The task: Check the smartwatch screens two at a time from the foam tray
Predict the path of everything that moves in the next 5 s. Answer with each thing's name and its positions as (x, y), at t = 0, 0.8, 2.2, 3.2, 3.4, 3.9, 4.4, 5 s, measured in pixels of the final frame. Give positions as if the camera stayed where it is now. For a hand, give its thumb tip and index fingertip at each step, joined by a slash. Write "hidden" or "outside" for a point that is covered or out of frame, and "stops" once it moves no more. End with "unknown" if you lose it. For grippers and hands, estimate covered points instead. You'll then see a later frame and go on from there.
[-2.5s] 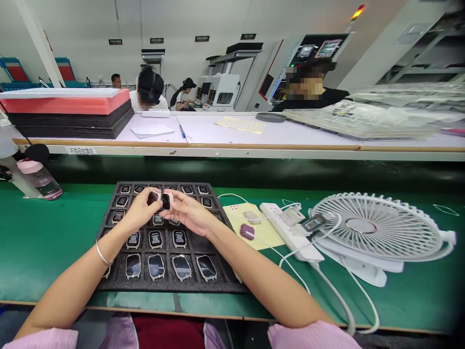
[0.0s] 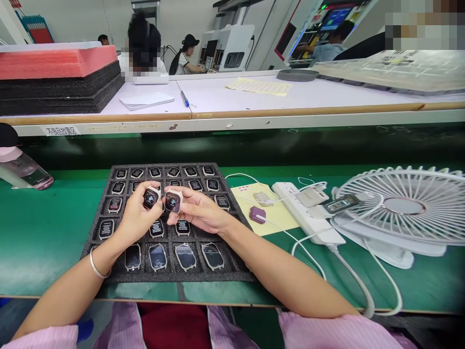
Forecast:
smartwatch body: (150, 198) (150, 198) (151, 199) (159, 197) (159, 198) (159, 198) stops

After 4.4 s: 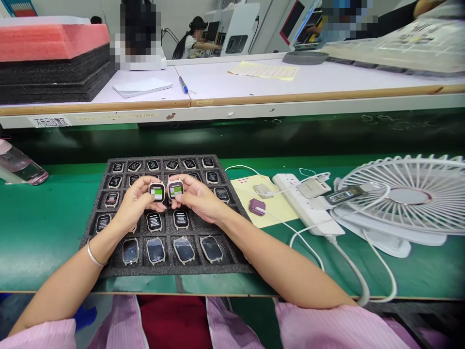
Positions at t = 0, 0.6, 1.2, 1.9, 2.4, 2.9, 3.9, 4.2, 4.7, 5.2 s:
smartwatch body: (157, 192) (160, 193) (159, 193) (158, 189) (138, 203) hidden (155, 156) stops
smartwatch body: (175, 190) (178, 191) (177, 191) (176, 188) (177, 214) hidden (188, 157) (188, 159) (187, 157) (187, 154)
right hand: (173, 200)/(170, 181) (172, 192)/(171, 183) (174, 197)/(171, 184) (174, 196)/(170, 179) (181, 238)/(165, 195) unknown

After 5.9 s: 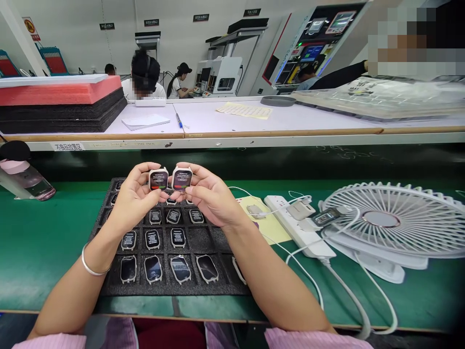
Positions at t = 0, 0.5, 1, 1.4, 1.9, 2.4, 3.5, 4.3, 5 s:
smartwatch body: (158, 179) (157, 181) (165, 184) (164, 185) (164, 185) (165, 184) (163, 182) (152, 113) (157, 66)
smartwatch body: (182, 178) (181, 180) (186, 180) (185, 181) (185, 181) (185, 181) (185, 180) (183, 111) (208, 58)
left hand: (166, 192)/(159, 169) (167, 192)/(158, 170) (167, 189)/(165, 171) (163, 189)/(163, 173) (163, 189)/(163, 172) (163, 191)/(165, 170) (163, 189)/(162, 164) (153, 131)/(152, 83) (183, 87)/(162, 13)
right hand: (183, 192)/(177, 167) (179, 192)/(176, 167) (180, 185)/(179, 169) (179, 192)/(179, 170) (180, 191)/(178, 170) (178, 186)/(179, 171) (181, 193)/(178, 169) (191, 89)/(178, 91) (205, 85)/(194, 29)

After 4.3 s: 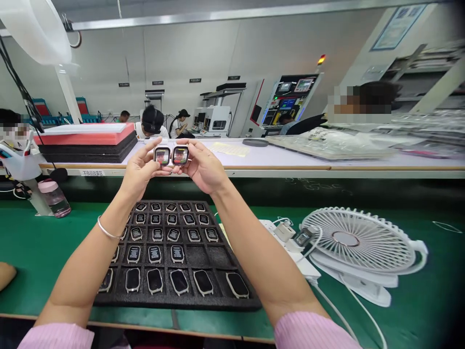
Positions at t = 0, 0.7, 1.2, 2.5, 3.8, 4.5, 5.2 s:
smartwatch body: (162, 155) (167, 137) (165, 194) (165, 220) (164, 225) (204, 255) (202, 258)
smartwatch body: (180, 155) (191, 137) (181, 196) (177, 218) (179, 220) (224, 252) (217, 257)
left hand: (162, 165)/(162, 139) (179, 147)/(169, 117) (173, 205)/(168, 180) (168, 220)/(167, 211) (172, 228)/(167, 218) (209, 268)/(205, 250) (113, 281)/(106, 280)
right hand: (184, 145)/(178, 144) (188, 149)/(184, 124) (181, 207)/(177, 185) (176, 223)/(174, 213) (177, 222)/(176, 216) (224, 262)/(214, 245) (136, 288)/(137, 277)

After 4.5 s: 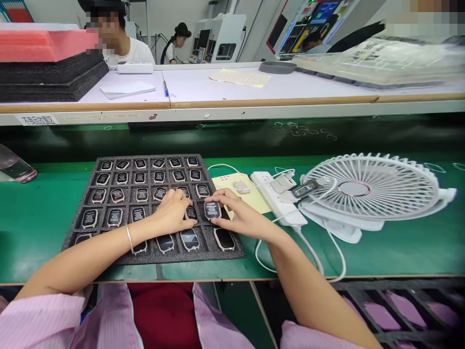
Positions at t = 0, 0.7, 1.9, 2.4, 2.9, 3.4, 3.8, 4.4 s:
smartwatch body: (212, 209) (204, 216) hidden hidden hidden hidden hidden hidden
smartwatch body: (82, 239) (89, 248) (144, 181) (141, 183) (139, 182) stops
smartwatch body: (116, 244) (118, 244) (153, 183) (153, 182) (155, 181) stops
left hand: (195, 224)/(192, 207) (93, 247)/(86, 246) (151, 188)/(150, 180) (148, 188)/(147, 177) (146, 188)/(146, 176) stops
right hand: (211, 218)/(202, 202) (118, 251)/(119, 240) (151, 185)/(154, 181) (155, 186)/(151, 176) (159, 183)/(152, 174) stops

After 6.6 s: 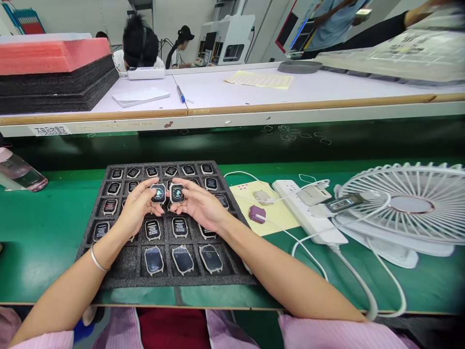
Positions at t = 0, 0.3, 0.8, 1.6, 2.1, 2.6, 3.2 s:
left hand: (159, 189)/(158, 180) (163, 198)/(160, 186) (163, 200)/(160, 188) stops
right hand: (178, 191)/(172, 181) (176, 201)/(174, 186) (174, 199)/(173, 187) (175, 203)/(172, 186) (174, 196)/(174, 188) (174, 197)/(175, 188) (176, 200)/(174, 188)

